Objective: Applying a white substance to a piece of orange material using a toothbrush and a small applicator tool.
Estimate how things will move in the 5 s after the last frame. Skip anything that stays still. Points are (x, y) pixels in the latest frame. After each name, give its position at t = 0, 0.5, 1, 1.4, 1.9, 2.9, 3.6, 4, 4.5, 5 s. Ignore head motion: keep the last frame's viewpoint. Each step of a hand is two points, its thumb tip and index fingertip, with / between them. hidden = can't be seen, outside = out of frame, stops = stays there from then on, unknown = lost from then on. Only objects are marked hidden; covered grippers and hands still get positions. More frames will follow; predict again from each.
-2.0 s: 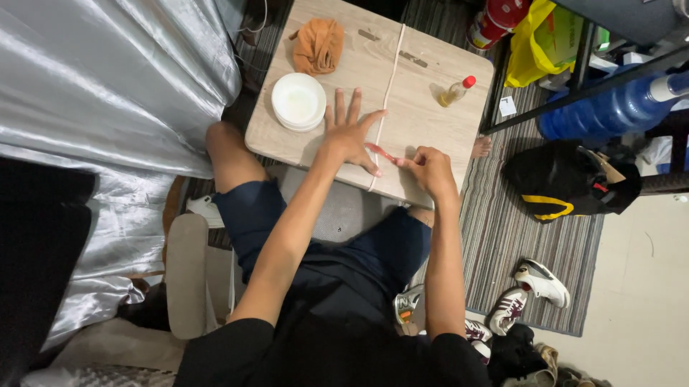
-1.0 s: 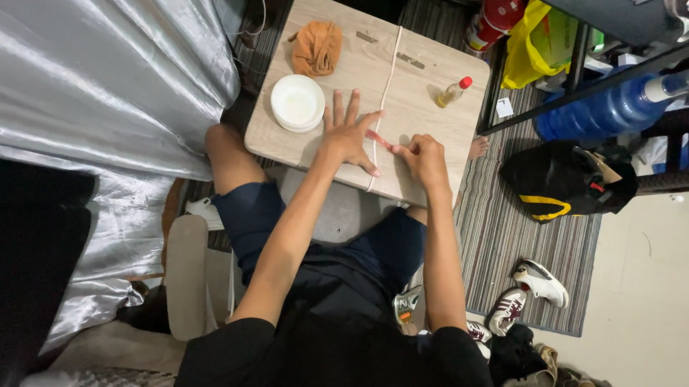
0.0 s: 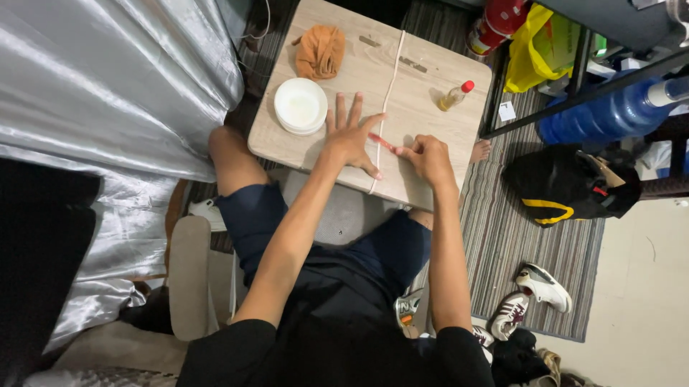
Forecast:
red toothbrush: (396, 151) (400, 146) (401, 147) (397, 152) (401, 159) (393, 169) (401, 180) (424, 154) (425, 146) (424, 147)
orange cloth: (320, 52) (320, 52) (320, 52) (320, 52) (320, 52) (320, 52) (320, 52) (320, 52) (320, 52) (362, 94)
left hand: (377, 179)/(384, 115) (377, 179)/(384, 113) (377, 178)/(383, 113) (376, 178)/(383, 115) (377, 179)/(383, 115) (376, 178)/(382, 115) (377, 178)/(383, 114) (389, 156)/(380, 108) (357, 118)/(346, 92) unknown
right hand: (395, 153)/(413, 157) (400, 148)/(417, 154) (403, 149)/(419, 156) (401, 154)/(418, 159) (402, 163)/(417, 166) (401, 187)/(393, 169) (400, 192)/(401, 181) (429, 164)/(428, 151) (429, 150)/(429, 137) (426, 148)/(434, 137)

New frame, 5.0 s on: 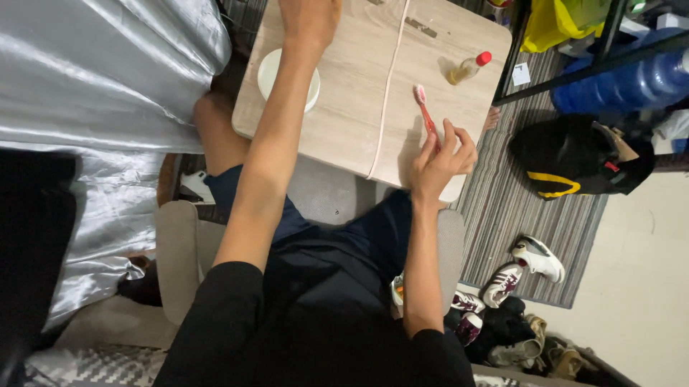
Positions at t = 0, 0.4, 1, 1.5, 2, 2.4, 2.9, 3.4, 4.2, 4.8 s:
orange cloth: (362, 73) (406, 122) (385, 110) (378, 149) (393, 147) (376, 136) (364, 180) (361, 210) (395, 194) (411, 204)
right hand: (434, 135)/(443, 123) (400, 140)/(414, 116) (379, 137)/(381, 116) (371, 172)/(377, 155) (394, 151)/(401, 140) (371, 156)/(377, 130) (366, 193)/(363, 173) (369, 198)/(369, 187) (397, 190)/(400, 180) (408, 193)/(411, 181)

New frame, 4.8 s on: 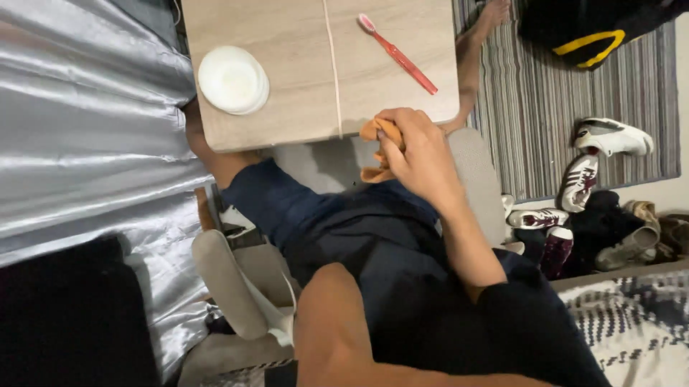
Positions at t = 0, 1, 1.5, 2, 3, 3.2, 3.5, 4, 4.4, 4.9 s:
red toothbrush: (398, 55) (398, 55) (398, 55) (398, 55) (398, 55) (398, 55) (387, 52) (367, 63) (292, 73) (286, 80)
orange cloth: (382, 143) (364, 124) (365, 147) (380, 124) outside outside stops
left hand: (339, 102)/(351, 92) (224, 76)/(236, 70) unknown
right hand: (378, 134)/(375, 120) (371, 122)/(371, 113) (368, 136)/(365, 123) (387, 116)/(387, 122) (248, 40)/(239, 9) (268, 37)/(250, 5) (385, 59)/(399, 32) (370, 75)/(377, 69) (308, 87)/(297, 72) (304, 89)/(294, 82)

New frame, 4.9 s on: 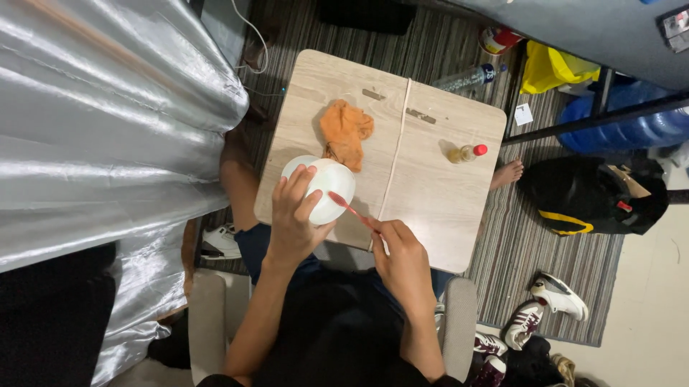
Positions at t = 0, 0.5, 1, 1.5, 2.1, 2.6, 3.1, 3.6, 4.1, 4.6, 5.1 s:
red toothbrush: (364, 219) (358, 220) (436, 209) (418, 235) (399, 238) (399, 225) (398, 237) (397, 236) (396, 225) (394, 214) (396, 209)
small white bowl: (325, 191) (317, 189) (307, 182) (299, 175) stops
left hand: (332, 207)/(322, 195) (327, 204)/(311, 191) (325, 202)/(291, 172) (367, 215)/(370, 199) (384, 221)/(391, 190) (384, 225)/(391, 187) (386, 227)/(391, 179) (386, 230)/(389, 169) (385, 232)/(389, 163) stops
right hand: (374, 230)/(368, 222) (370, 232)/(363, 225) (439, 228)/(436, 216) (422, 244)/(423, 240) (399, 251)/(398, 231) (400, 237)/(398, 224) (399, 249)/(397, 237) (396, 250)/(396, 238) (398, 240)/(397, 225) (396, 230)/(396, 218) (397, 223)/(396, 213)

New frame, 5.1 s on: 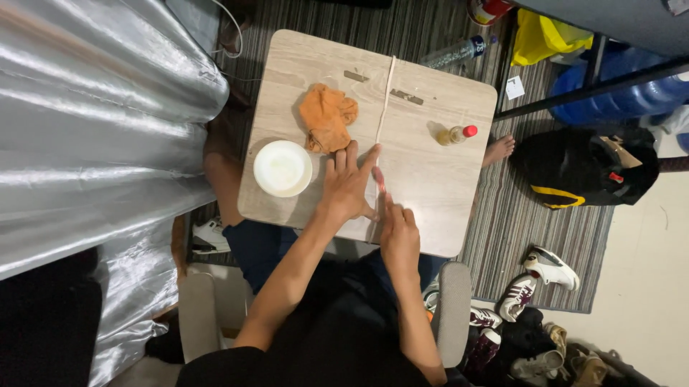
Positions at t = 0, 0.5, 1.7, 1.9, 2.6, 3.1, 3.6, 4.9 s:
red toothbrush: (385, 198) (384, 195) (387, 222) (387, 223) (388, 204) (391, 211) (390, 218) (396, 196)
right hand: (388, 212)/(386, 202) (387, 210)/(386, 200) (388, 237)/(387, 225) (389, 238)/(387, 225) (391, 218)/(388, 207) (393, 223)/(391, 213) (391, 227)/(390, 218) (405, 215)/(393, 194)

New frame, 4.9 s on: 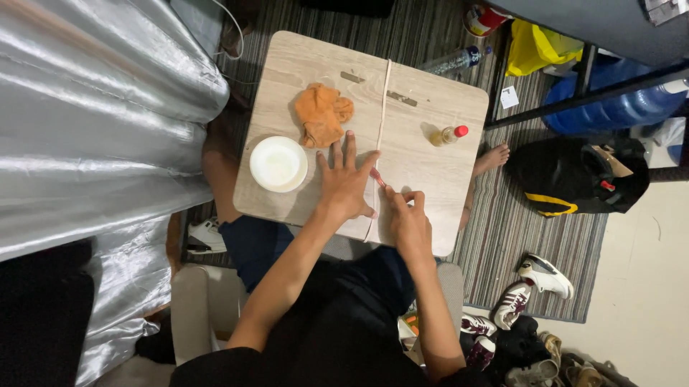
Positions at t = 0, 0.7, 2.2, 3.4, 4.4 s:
red toothbrush: (390, 193) (380, 208) (387, 199) (385, 199) (398, 214)
right hand: (398, 213)/(387, 192) (378, 223)/(381, 212) (383, 211)/(385, 202) (383, 212)/(384, 205) (400, 224)/(394, 214)

